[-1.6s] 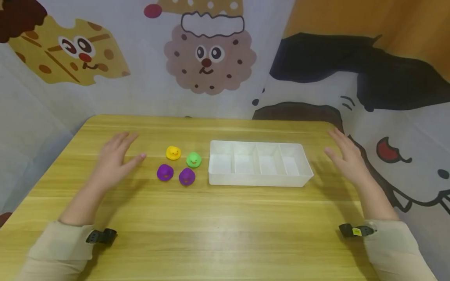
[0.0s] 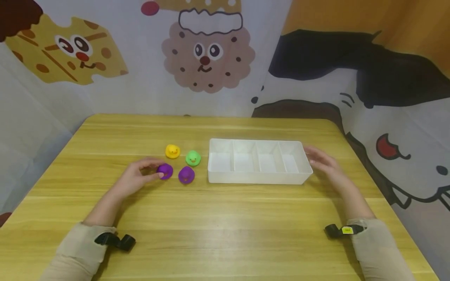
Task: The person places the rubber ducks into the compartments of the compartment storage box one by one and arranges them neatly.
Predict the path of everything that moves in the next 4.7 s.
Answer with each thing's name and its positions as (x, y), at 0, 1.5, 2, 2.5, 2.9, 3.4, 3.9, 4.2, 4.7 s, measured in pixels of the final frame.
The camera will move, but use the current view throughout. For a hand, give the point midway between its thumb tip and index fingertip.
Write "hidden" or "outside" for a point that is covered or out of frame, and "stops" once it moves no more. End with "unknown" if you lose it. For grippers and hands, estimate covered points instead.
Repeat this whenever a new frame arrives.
purple rubber duck: (165, 171) (167, 167) (179, 162) (195, 159) (211, 159) (234, 156) (261, 152) (274, 152) (286, 150)
left hand: (164, 169) (167, 164) (179, 160) (195, 157) (213, 157) (237, 154) (266, 150) (278, 150) (292, 148)

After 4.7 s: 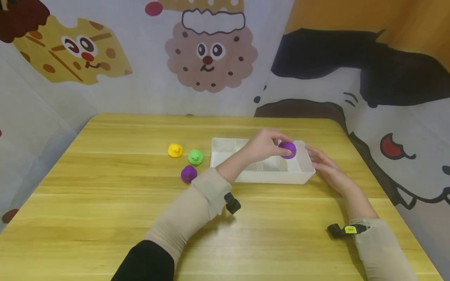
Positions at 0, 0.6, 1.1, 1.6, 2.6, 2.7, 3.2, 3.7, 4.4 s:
purple rubber duck: (288, 150) (295, 151) (294, 155) (295, 157) (293, 161) stops
left hand: (294, 148) (302, 149) (302, 152) (303, 155) (299, 159) (299, 159) (299, 158) (299, 155) (299, 152)

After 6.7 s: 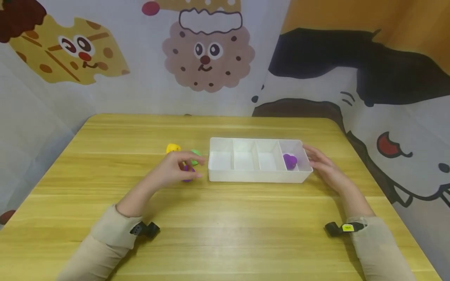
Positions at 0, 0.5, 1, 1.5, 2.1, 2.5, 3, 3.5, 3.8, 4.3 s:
purple rubber duck: (187, 173) (187, 173) (187, 173) (187, 174) (190, 173) (200, 171) (206, 167) (226, 160) (239, 155) (258, 152)
left hand: (204, 170) (190, 173) (186, 173) (187, 174) (191, 173) (201, 171) (209, 167) (229, 160) (242, 154) (262, 151)

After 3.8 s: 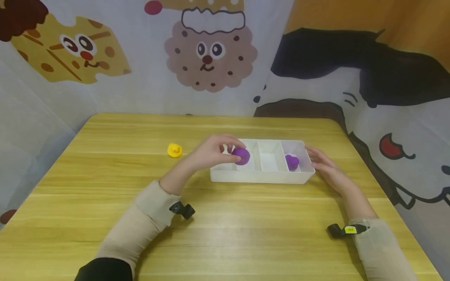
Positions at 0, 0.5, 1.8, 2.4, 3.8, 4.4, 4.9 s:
purple rubber duck: (241, 156) (260, 153) (269, 159) stops
left hand: (244, 155) (265, 151) (275, 158) (275, 160) (271, 151) (258, 151) (238, 151)

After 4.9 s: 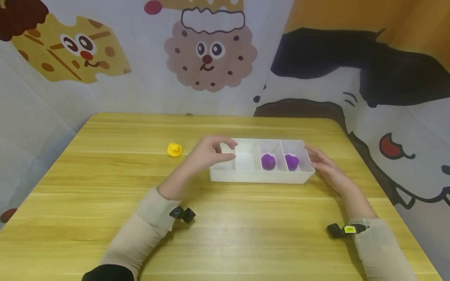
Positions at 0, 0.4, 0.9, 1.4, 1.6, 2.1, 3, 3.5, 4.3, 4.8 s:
yellow rubber duck: (175, 150) (175, 150) (175, 150) (175, 150) (175, 150) (176, 150) (177, 149) (180, 145) (202, 145) (223, 148)
left hand: (237, 151) (215, 148) (194, 145) (178, 141) (175, 141) (174, 146) (176, 145) (179, 141) (203, 142) (226, 145)

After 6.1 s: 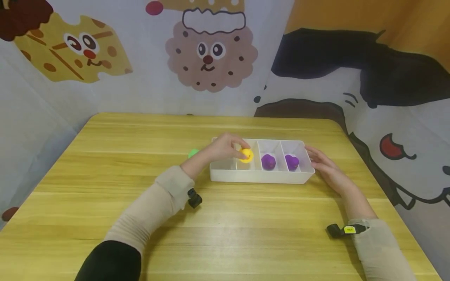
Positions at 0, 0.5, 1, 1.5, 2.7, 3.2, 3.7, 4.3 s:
left hand: (250, 154) (250, 156) (250, 158) (249, 160) (236, 149) (218, 144) (200, 141) (195, 149)

